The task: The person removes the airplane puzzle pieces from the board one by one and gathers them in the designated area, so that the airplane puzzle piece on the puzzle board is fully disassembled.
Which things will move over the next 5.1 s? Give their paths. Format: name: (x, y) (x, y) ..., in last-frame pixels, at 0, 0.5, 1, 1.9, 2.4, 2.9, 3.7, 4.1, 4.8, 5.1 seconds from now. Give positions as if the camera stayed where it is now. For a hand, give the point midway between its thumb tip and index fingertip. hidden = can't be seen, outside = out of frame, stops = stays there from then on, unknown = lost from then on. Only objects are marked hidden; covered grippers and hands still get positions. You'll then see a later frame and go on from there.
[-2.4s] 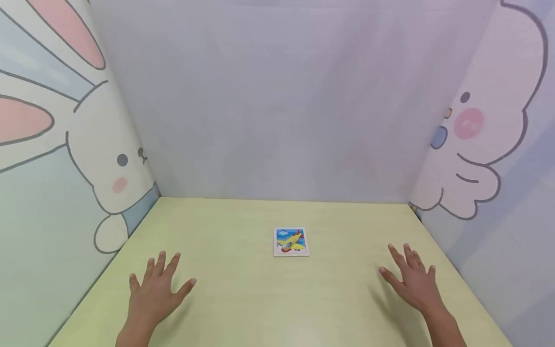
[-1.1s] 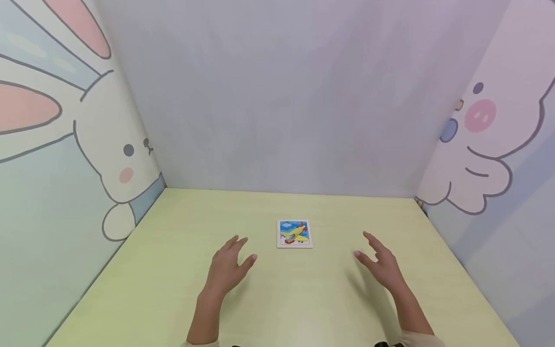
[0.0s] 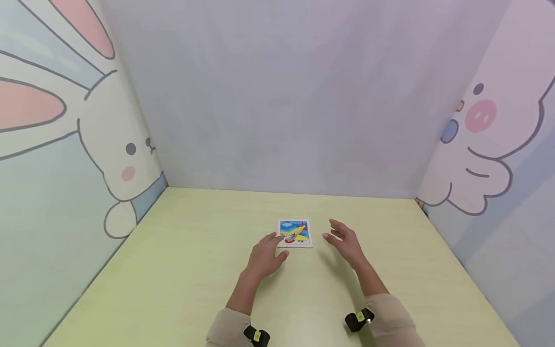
left hand: (286, 249) (296, 247) stops
right hand: (329, 229) (318, 225) (314, 223) (293, 220) (287, 224) stops

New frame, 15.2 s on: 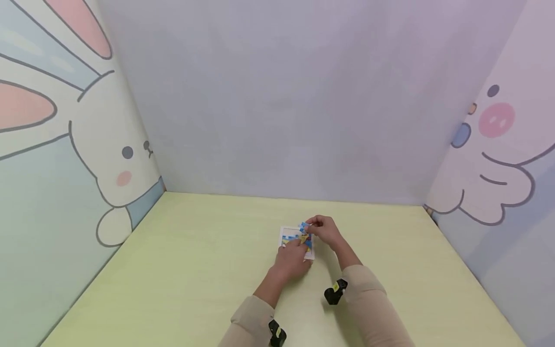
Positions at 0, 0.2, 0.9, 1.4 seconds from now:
blue sky puzzle piece: (304, 227) (310, 227) (328, 227) (338, 230)
right hand: (306, 229) (313, 227) (333, 228) (343, 229)

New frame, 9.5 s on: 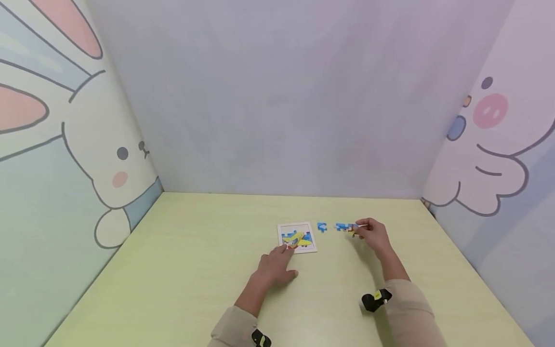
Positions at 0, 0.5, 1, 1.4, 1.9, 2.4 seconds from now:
right hand: (359, 228) (367, 229) (368, 227) (368, 227) (364, 224) (344, 222)

